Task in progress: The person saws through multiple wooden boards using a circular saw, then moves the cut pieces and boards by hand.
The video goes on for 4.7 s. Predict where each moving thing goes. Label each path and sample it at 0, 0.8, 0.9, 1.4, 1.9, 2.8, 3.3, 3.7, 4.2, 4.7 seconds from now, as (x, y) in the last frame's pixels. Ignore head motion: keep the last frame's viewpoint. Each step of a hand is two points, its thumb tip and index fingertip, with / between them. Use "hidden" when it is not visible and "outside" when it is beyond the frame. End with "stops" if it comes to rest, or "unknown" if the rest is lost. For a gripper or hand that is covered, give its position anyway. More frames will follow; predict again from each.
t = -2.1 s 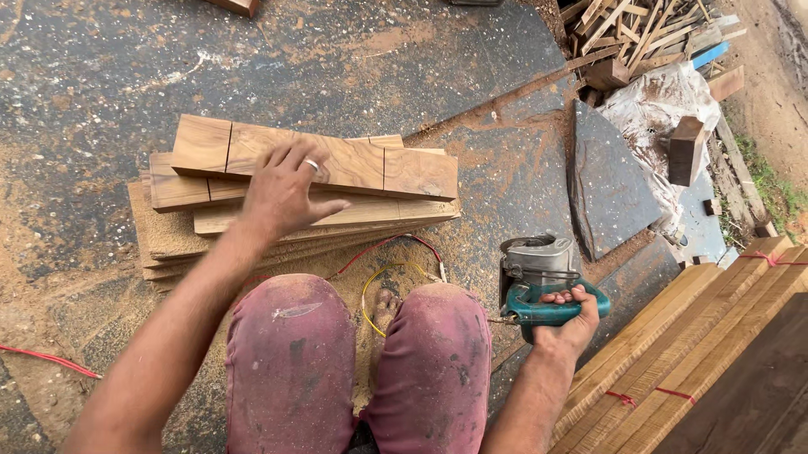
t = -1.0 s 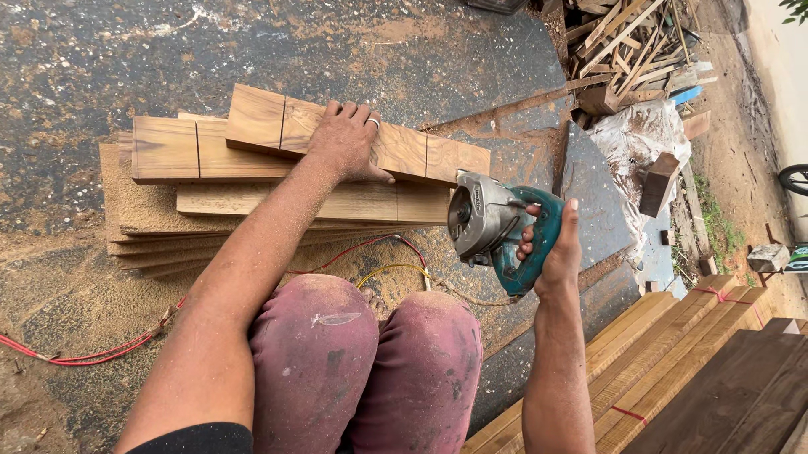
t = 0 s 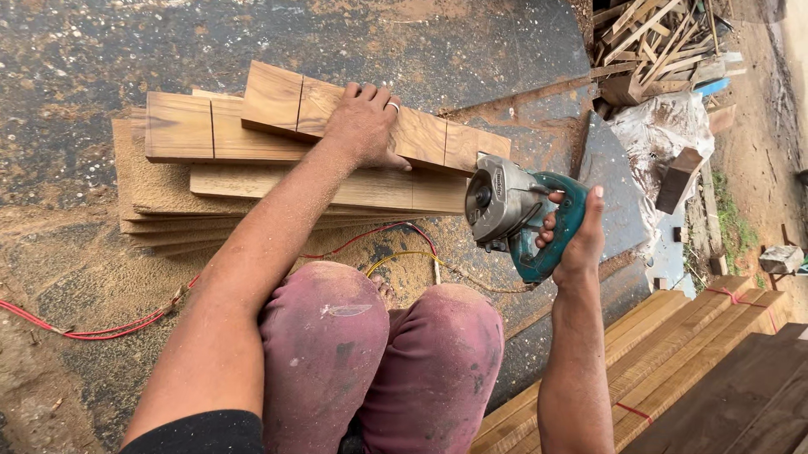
teal circular saw: (520, 214) (523, 206) (523, 202) (524, 185) (529, 171) (527, 163) (521, 176) (538, 182) (609, 243) (589, 244)
dark swirl-grained wooden board: (376, 124) (374, 124) (374, 123) (371, 123) (369, 126) (365, 126) (361, 124) (358, 122) (357, 127) (265, 140)
left hand: (405, 177)/(386, 105) (405, 176)/(390, 103) (404, 176)/(390, 104) (404, 176)/(389, 104) (403, 177)/(390, 105) (405, 179)/(390, 104) (404, 178)/(389, 106) (402, 176)/(389, 106) (391, 185)/(378, 113) (294, 207)/(275, 124)
right hand: (603, 191)/(552, 199) (601, 185)/(557, 200) (601, 182)/(557, 197) (601, 160)/(558, 178) (604, 142)/(560, 160) (572, 130)/(556, 146) (551, 163)/(548, 159) (581, 175)/(577, 168) (680, 235)/(677, 240) (646, 233)/(641, 237)

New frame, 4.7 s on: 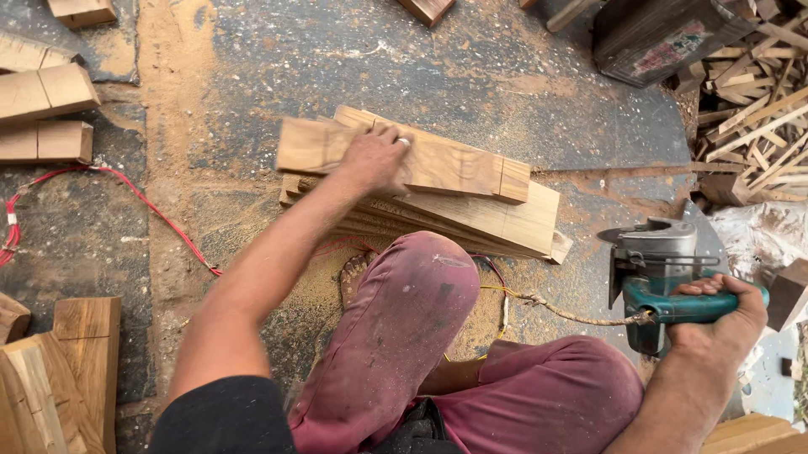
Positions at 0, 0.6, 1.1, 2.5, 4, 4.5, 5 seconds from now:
teal circular saw: (669, 284) (673, 288) (667, 283) (688, 314) (685, 316) (680, 310) (639, 256)
dark swirl-grained wooden board: (389, 159) (231, 128) (343, 192) (413, 194) stops
golden wooden board with cut lines: (436, 154) (436, 154) (436, 154) (436, 154) (487, 64) (416, 163) (420, 164)
wide pale wooden plank: (454, 214) (454, 214) (454, 214) (450, 195) (407, 135) stops
left hand: (405, 204)/(406, 141) (215, 144)/(235, 124) (325, 191)/(329, 194) (554, 233)/(557, 208) (489, 73)/(458, 59) (406, 166)/(403, 177) (440, 216)/(451, 144)
right hand: (732, 279)/(728, 283) (735, 283)/(736, 288) (725, 277)/(725, 283) (748, 323)/(745, 333) (746, 320)/(741, 332) (741, 310)/(737, 322) (683, 249)/(679, 241)

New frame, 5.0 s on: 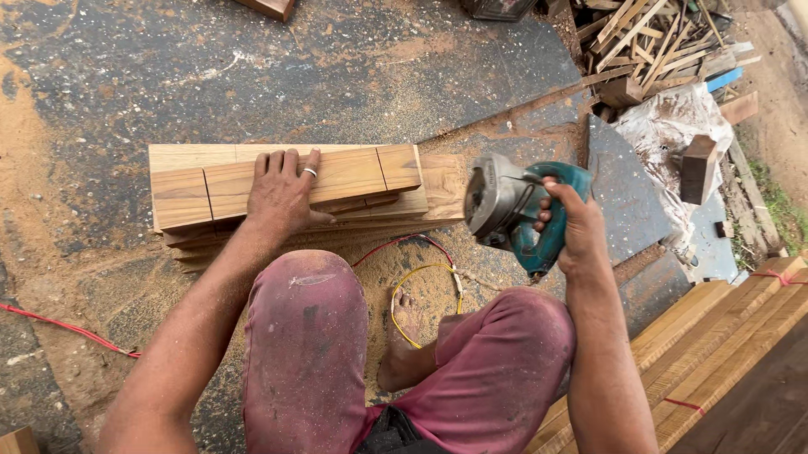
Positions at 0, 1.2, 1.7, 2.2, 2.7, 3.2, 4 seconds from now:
teal circular saw: (521, 208) (484, 209) (482, 208) (479, 205) (471, 199) (466, 186) (462, 172)
right hand: (554, 190)/(551, 182) (511, 182)/(502, 175) (507, 180)/(499, 175) (502, 180)/(496, 174) (495, 174)/(494, 174) (485, 162)/(486, 162) (478, 149)/(477, 149)

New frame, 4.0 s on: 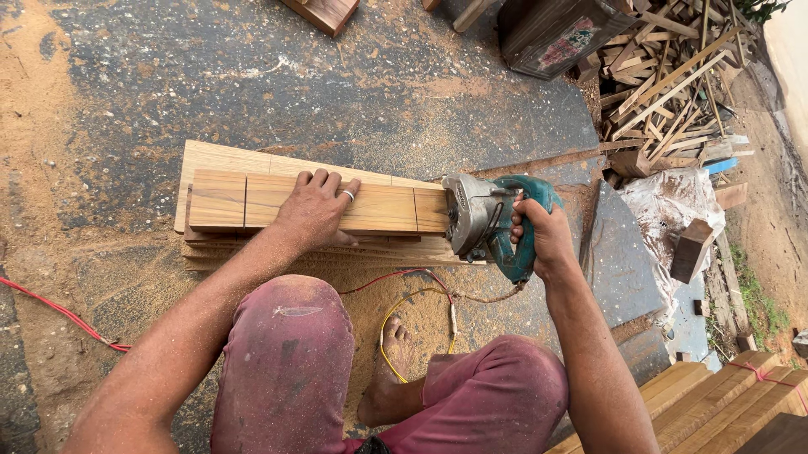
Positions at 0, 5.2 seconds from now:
golden wooden board with cut lines: (318, 206) outside
left hand: (352, 251)/(353, 181) outside

